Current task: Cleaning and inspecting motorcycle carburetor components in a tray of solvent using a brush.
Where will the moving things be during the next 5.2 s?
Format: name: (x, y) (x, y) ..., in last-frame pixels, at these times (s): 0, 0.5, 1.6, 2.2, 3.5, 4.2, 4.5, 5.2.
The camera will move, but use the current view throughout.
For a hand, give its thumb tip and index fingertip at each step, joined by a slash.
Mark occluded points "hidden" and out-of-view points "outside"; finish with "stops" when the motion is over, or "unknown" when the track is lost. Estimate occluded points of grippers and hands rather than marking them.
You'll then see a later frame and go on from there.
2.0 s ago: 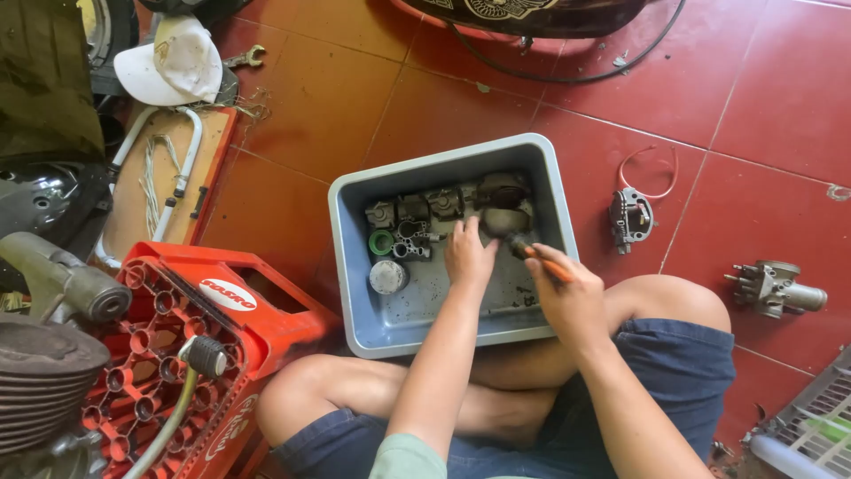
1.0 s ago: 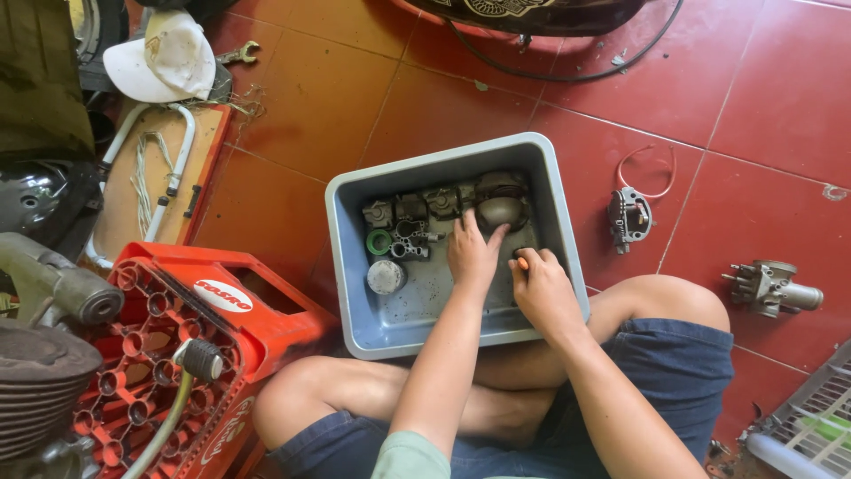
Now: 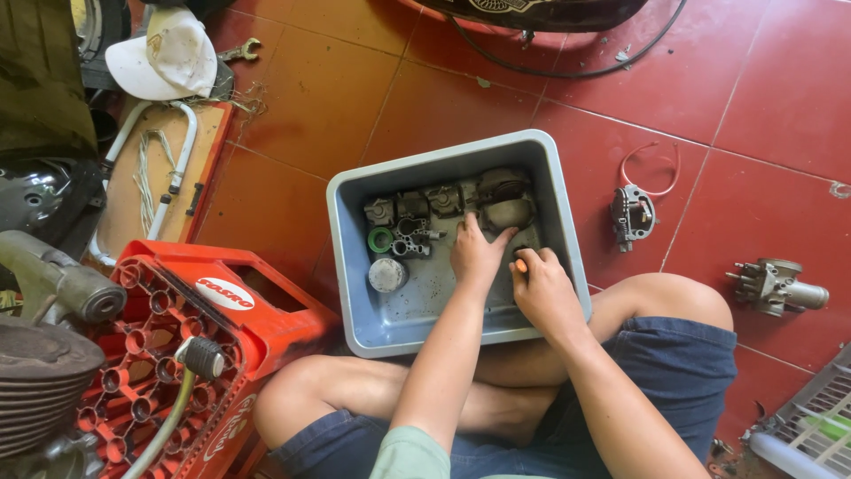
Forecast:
orange-handled brush: (521, 263) (523, 264) (510, 243) (505, 253) (554, 226) (724, 231) (719, 231) (679, 229)
domed carburetor part with spring linkage: (633, 214) (633, 214) (633, 214) (633, 214) (633, 214) (629, 213) (633, 212) (603, 222)
domed metal carburetor part: (507, 214) (507, 214) (507, 214) (522, 220) (519, 195) stops
domed metal carburetor part: (503, 184) (503, 184) (502, 190) (489, 196) stops
left hand: (515, 232)/(476, 220) (508, 239)/(482, 214) (503, 203)/(484, 188) (497, 214)/(476, 213) (499, 216)/(486, 201) (650, 239)/(601, 214) (648, 238)/(616, 192) (600, 237)/(607, 188)
right hand: (514, 268)/(520, 258) (517, 268)/(520, 258) (507, 250)/(506, 231) (509, 265)/(503, 233) (542, 220)/(529, 211) (750, 210)/(723, 207) (735, 211)/(720, 208) (692, 210)/(654, 200)

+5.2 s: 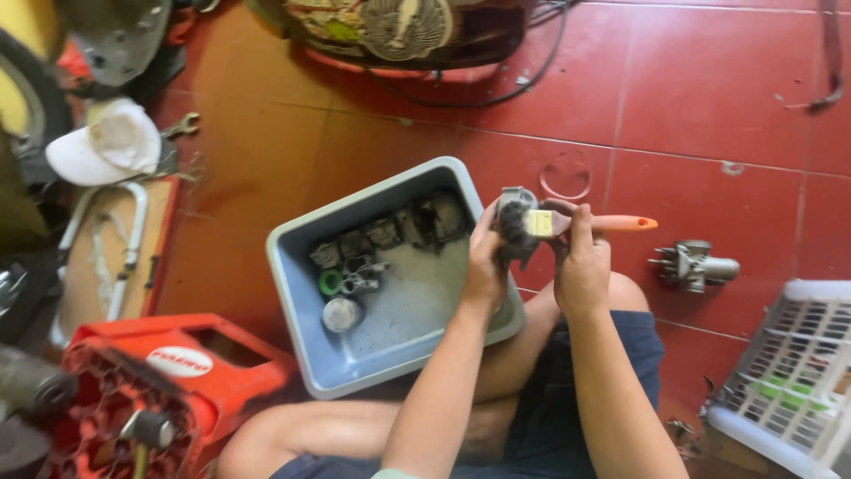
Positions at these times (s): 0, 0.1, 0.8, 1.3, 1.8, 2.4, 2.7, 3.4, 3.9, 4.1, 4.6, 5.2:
orange-handled brush: (577, 224) (558, 235) (413, 354) (381, 389) (406, 332) (385, 364) (398, 355) (411, 348) (387, 406) (388, 385) (393, 383) (406, 361)
domed carburetor part with spring linkage: (515, 226) (478, 248) (371, 321) (361, 329) (359, 329) (368, 324) (378, 322) (374, 331) (374, 325) (379, 332) (380, 327) (392, 310)
left hand: (510, 241)/(512, 195) (455, 239)/(467, 213) (336, 292)/(380, 295) (335, 305)/(373, 322) (330, 302)/(367, 321) (339, 303)/(378, 318) (347, 302)/(385, 314) (346, 305)/(380, 329) (350, 306)/(379, 312) (355, 306)/(389, 327) (356, 301)/(387, 322) (361, 293)/(378, 293)
right hand: (582, 205)/(553, 200) (569, 216)/(534, 215) (372, 345)/(363, 335) (345, 371)/(334, 373) (374, 321)/(364, 311) (354, 344)/(348, 335) (373, 338)/(356, 338) (374, 328)/(369, 322) (344, 395)/(332, 387) (361, 383)/(344, 353) (356, 359)/(347, 365) (375, 367)/(368, 355)

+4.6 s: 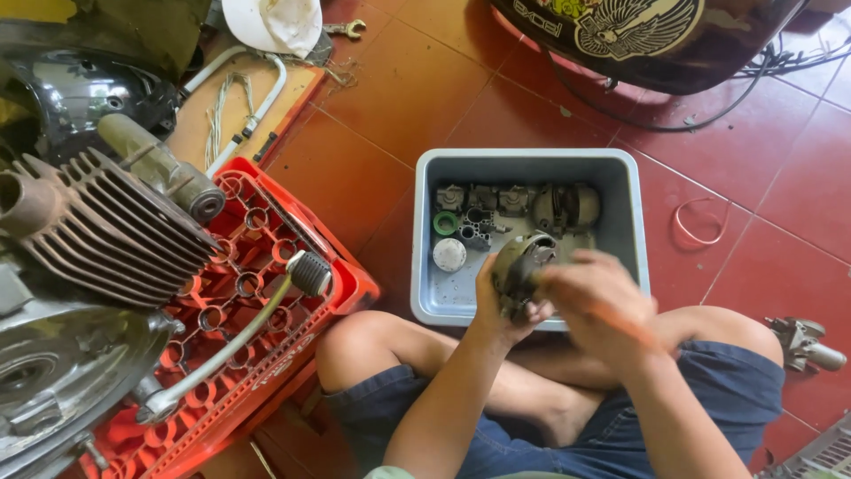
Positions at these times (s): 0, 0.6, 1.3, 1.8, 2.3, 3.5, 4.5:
orange-handled brush: (598, 311) (585, 304) (597, 291) (626, 290) (594, 300) (552, 269) (548, 269)
left hand: (503, 244)/(534, 273) (503, 241)/(515, 247) (517, 246)/(521, 230) (512, 242)/(514, 224) (519, 240)/(524, 212) (488, 235)/(527, 218) (515, 231)/(529, 228)
right hand: (559, 281)/(549, 282) (542, 301)/(544, 287) (561, 281)/(558, 278) (581, 276)/(577, 267) (558, 285)/(549, 287) (533, 274)/(522, 269) (527, 269)/(518, 268)

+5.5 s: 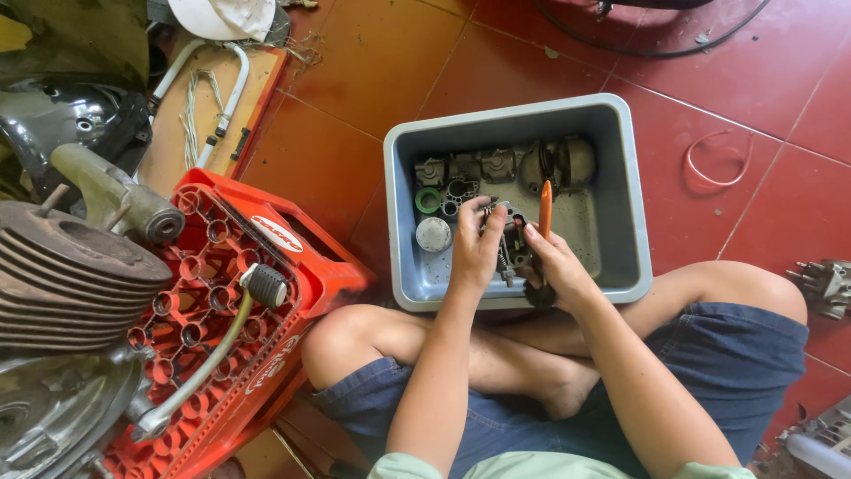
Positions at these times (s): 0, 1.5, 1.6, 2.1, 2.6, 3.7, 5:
left hand: (503, 208)/(490, 201) (493, 211)/(504, 212) (502, 209)/(502, 214) (491, 201)/(500, 220) (502, 209)/(503, 240) (512, 213)/(499, 229) (495, 202)/(506, 219)
right hand: (529, 226)/(513, 227) (541, 233)/(520, 227) (546, 234)/(519, 227) (546, 236)/(521, 225) (536, 219)/(521, 236) (518, 224)/(524, 235) (550, 233)/(522, 222)

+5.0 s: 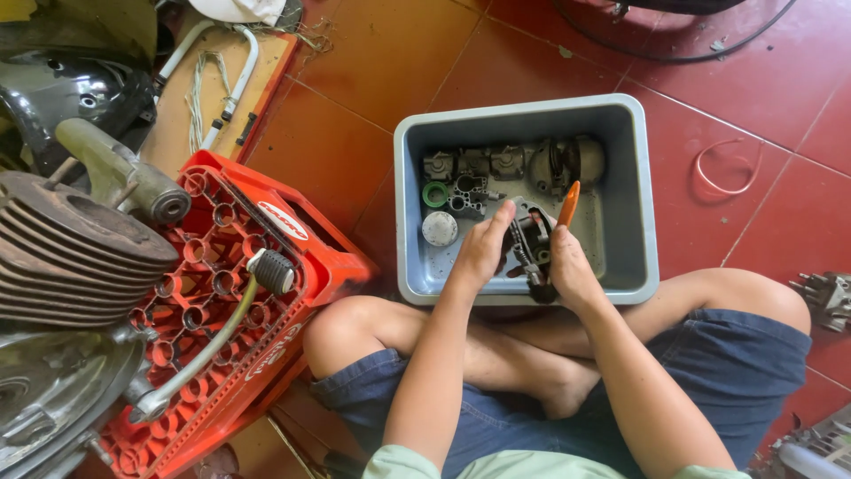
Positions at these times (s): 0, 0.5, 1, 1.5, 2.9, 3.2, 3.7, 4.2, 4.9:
orange-handled brush: (560, 230) (560, 235) (565, 234) (562, 234) (560, 237) (563, 238) (566, 234) (564, 247) (571, 286)
domed carburetor part with spring linkage: (529, 243) (529, 243) (534, 221) (533, 222) (529, 238) (531, 240) (535, 240) (553, 236) (551, 258)
left hand: (511, 203)/(519, 220) (512, 197)/(496, 243) (552, 251)/(525, 215) (543, 252)/(497, 206) (512, 210)/(517, 208) (519, 216)/(519, 212) (529, 217)/(522, 216) (519, 229)/(519, 198) (542, 287)/(553, 229)
right hand: (562, 236)/(534, 224) (562, 232)/(529, 230) (548, 231)/(541, 225) (541, 231)/(541, 229) (561, 228)/(538, 228) (557, 225)/(536, 215) (558, 218)/(534, 229) (569, 215)/(541, 245) (558, 233)/(555, 266)

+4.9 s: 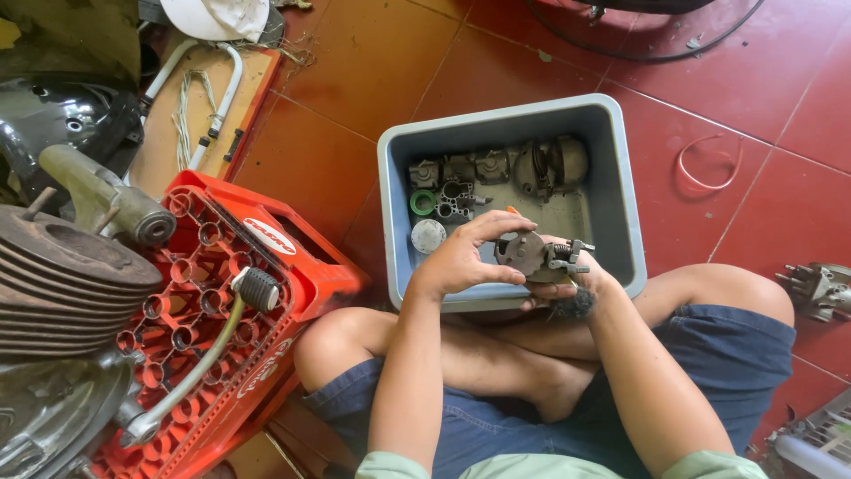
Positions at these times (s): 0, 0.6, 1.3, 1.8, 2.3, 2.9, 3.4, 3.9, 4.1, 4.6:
orange-handled brush: (558, 282) (556, 279) (548, 241) (563, 234) (556, 244) (552, 243) (552, 234) (547, 235) stops
domed carburetor part with spring linkage: (536, 255) (532, 246) (535, 243) (527, 249) (519, 252) (515, 250) (520, 249) (510, 249) stops
left hand: (525, 286)/(534, 227) (536, 278)/(534, 213) (545, 271)/(529, 194) (513, 231)/(491, 210) (497, 224)/(511, 216) (498, 204)/(496, 250) (494, 206)/(506, 242) (480, 194)/(487, 218) (492, 193)/(490, 220) (487, 200)/(496, 224)
right hand: (543, 230)/(541, 264) (543, 230)/(532, 252) (547, 214)/(522, 245) (551, 228)/(526, 229) (543, 240)/(522, 230) (540, 237)/(519, 226) (549, 227)/(523, 224) (545, 229)/(521, 225) (541, 223)/(517, 228) (537, 225)/(513, 221)

